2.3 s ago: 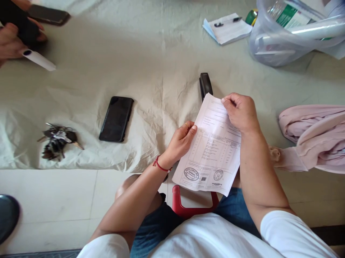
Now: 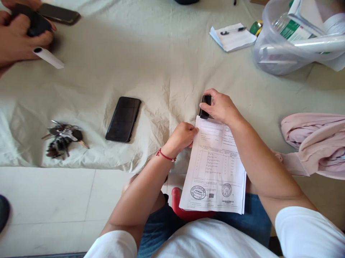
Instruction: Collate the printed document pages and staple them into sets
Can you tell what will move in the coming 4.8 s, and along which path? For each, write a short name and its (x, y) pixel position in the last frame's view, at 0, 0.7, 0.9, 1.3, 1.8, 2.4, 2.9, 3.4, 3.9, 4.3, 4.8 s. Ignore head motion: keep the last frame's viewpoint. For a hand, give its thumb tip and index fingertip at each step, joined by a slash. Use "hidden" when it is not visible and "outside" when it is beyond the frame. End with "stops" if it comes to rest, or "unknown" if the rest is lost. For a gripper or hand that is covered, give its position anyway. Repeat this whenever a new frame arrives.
stack of printed document pages: (216, 166) (216, 167) (215, 166) (216, 166) (217, 166) (211, 164) (214, 157) (212, 131) (219, 116) (211, 109) (211, 106)
black stapler: (205, 106) (204, 109) (203, 109) (204, 109) (207, 107) (210, 104) (210, 100) hidden hidden hidden hidden
left hand: (196, 130)/(192, 139) (197, 131)/(193, 138) (196, 131)/(193, 138) (197, 131)/(194, 138) (198, 130)/(193, 137) (201, 131)/(193, 138) (201, 126)/(194, 137) (186, 107)/(179, 123) (204, 124)/(206, 127) (195, 119)/(198, 118) (195, 120)/(197, 119)
right hand: (201, 105)/(201, 97) (190, 94)/(190, 89) (189, 95)/(190, 90) (188, 97)/(189, 91) (188, 99)/(188, 91) (194, 85)/(196, 81) (226, 114)/(224, 112) (228, 122)/(226, 119) (236, 112)/(236, 108) (231, 117)/(230, 113) (231, 117)/(230, 113)

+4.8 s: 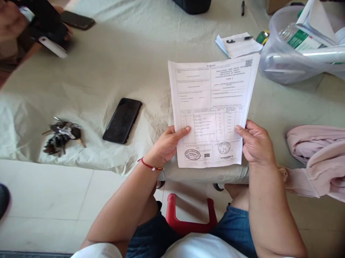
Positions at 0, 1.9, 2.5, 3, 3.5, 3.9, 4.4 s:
stack of printed document pages: (211, 112) (228, 114) (215, 119) (218, 120) (232, 113) (237, 108) (220, 115)
left hand: (194, 126)/(196, 124) (188, 122)/(190, 124) (191, 122)/(190, 122) (188, 118)/(191, 124) (184, 118)/(188, 122) (182, 117)/(187, 122) (186, 117)/(190, 122)
right hand: (233, 125)/(231, 121) (255, 121)/(256, 121) (234, 128)/(239, 124) (237, 127)/(240, 123) (253, 121)/(259, 117) (263, 119)/(270, 116) (240, 123)/(245, 121)

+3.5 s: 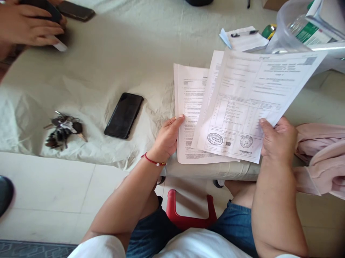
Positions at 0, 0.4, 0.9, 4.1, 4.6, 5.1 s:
stack of printed document pages: (237, 109) (244, 104) (225, 112) (229, 111) stops
right hand: (259, 117)/(265, 114) (269, 116)/(277, 113) (245, 120)/(250, 118) unknown

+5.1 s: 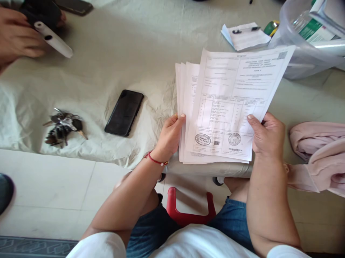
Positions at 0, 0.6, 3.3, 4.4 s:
stack of printed document pages: (227, 108) (224, 108) (225, 108) (223, 142)
right hand: (245, 116)/(248, 112) (245, 114)/(251, 118) (245, 124)/(241, 119) (239, 131)/(236, 124)

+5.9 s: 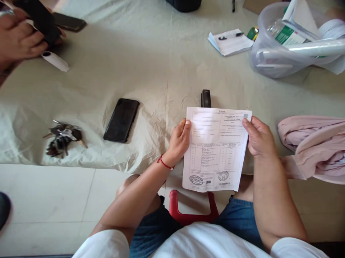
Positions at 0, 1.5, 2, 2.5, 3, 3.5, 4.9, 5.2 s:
stack of printed document pages: (215, 149) (222, 153) (221, 155) (216, 156) (220, 154) (220, 152) (222, 159) (218, 159)
left hand: (191, 117)/(191, 130) (192, 123)/(188, 124) (194, 121)/(187, 126) (189, 120)/(180, 126) (195, 122)/(190, 128) (197, 124)/(190, 135) (198, 130)/(194, 138) (200, 129)/(196, 139)
right hand: (238, 121)/(235, 118) (246, 119)/(246, 124) (244, 120)/(245, 125) (239, 121)/(239, 125) (244, 119)/(244, 123) (244, 120)/(244, 123) (246, 117)/(246, 115) (224, 120)/(215, 113)

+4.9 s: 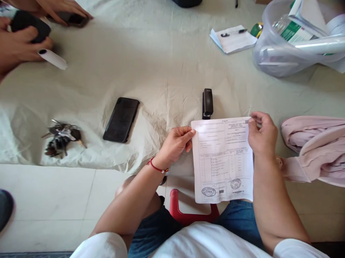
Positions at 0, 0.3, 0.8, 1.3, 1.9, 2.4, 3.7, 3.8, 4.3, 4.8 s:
stack of printed document pages: (223, 160) (219, 160) (222, 161) (225, 161) (223, 161) (224, 163) (216, 166) (216, 166) (215, 169) (215, 169)
black stapler: (208, 103) (208, 103) (208, 103) (208, 103) (208, 103) (208, 101) (206, 108) stops
left hand: (199, 131)/(195, 139) (201, 130)/(197, 139) (202, 127)/(195, 138) (205, 131)/(201, 139) (204, 132)/(202, 139) (202, 132)/(203, 136) (195, 135)/(192, 141) (194, 136)/(192, 141) stops
right hand: (248, 117)/(248, 115) (226, 120)/(216, 113) (203, 125)/(191, 120) (208, 119)/(206, 128) (210, 117)/(208, 119) (217, 112)/(209, 101) (212, 117)/(199, 110) (213, 118)/(200, 111) (211, 118)/(201, 111) (207, 118)/(202, 113)

